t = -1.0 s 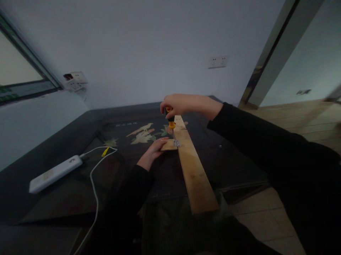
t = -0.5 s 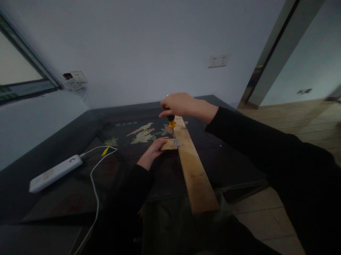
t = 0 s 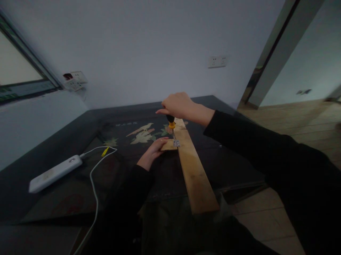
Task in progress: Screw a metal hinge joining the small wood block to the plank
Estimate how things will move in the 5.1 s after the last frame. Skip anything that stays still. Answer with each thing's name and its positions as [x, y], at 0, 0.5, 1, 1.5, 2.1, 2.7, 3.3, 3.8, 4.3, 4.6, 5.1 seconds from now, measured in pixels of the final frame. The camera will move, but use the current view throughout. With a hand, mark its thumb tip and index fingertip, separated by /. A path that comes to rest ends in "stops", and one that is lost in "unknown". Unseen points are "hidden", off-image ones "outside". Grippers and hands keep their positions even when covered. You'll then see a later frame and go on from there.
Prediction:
yellow and black screwdriver: [172, 123] [173, 123] [172, 124] [173, 123] [177, 118] [193, 116] [200, 125] [202, 126] [202, 131] [201, 132] [200, 133]
left hand: [169, 142]/[171, 138] [169, 142]/[169, 136] [174, 141]/[168, 135] [175, 142]/[168, 136] [174, 142]/[168, 135] [170, 143]/[171, 139] [149, 139]/[151, 137] [154, 143]/[156, 142] [154, 143]/[154, 143] [154, 142]/[154, 144] [162, 134]/[162, 135]
right hand: [158, 113]/[165, 110] [161, 116]/[164, 113] [160, 115]/[163, 114] [170, 118]/[161, 116] [176, 110]/[170, 107] [195, 108]/[192, 105] [209, 123]/[211, 124] [206, 130]/[207, 125] [205, 135]/[204, 132] [204, 139]/[203, 133] [199, 135]/[202, 131]

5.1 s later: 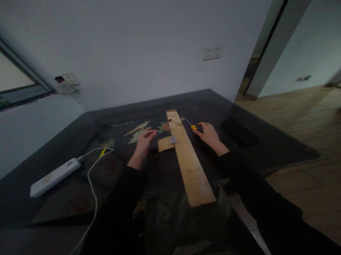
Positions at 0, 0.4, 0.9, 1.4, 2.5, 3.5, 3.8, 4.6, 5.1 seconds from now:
small metal screw: [157, 131] [161, 133] [167, 137] [170, 140] stops
left hand: [157, 132]/[157, 132] [161, 132]/[160, 132] [168, 137]/[167, 137] [169, 141]/[170, 140] [170, 142]/[172, 141] stops
right hand: [194, 130]/[197, 126] [169, 144]/[165, 134] [170, 149]/[163, 135] [168, 148]/[163, 137] [169, 148]/[164, 136] [196, 136]/[197, 128] [198, 127]/[197, 121] [205, 118]/[203, 119] [204, 119]/[202, 120]

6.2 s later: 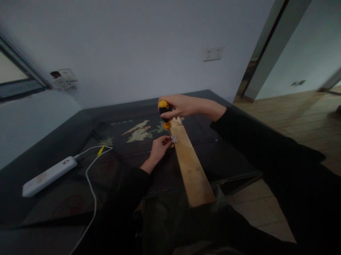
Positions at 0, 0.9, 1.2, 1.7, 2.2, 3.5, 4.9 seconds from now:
left hand: [172, 142]/[172, 141] [169, 132]/[162, 126] [165, 122]/[156, 114] [164, 121]/[157, 114] [166, 120]/[159, 113] [163, 110]/[157, 104] [165, 109]/[158, 107]
right hand: [161, 118]/[163, 112] [155, 119]/[154, 113] [153, 120]/[153, 114] [159, 111]/[163, 107] [171, 151]/[165, 135] [170, 147]/[168, 139] [170, 147]/[168, 140]

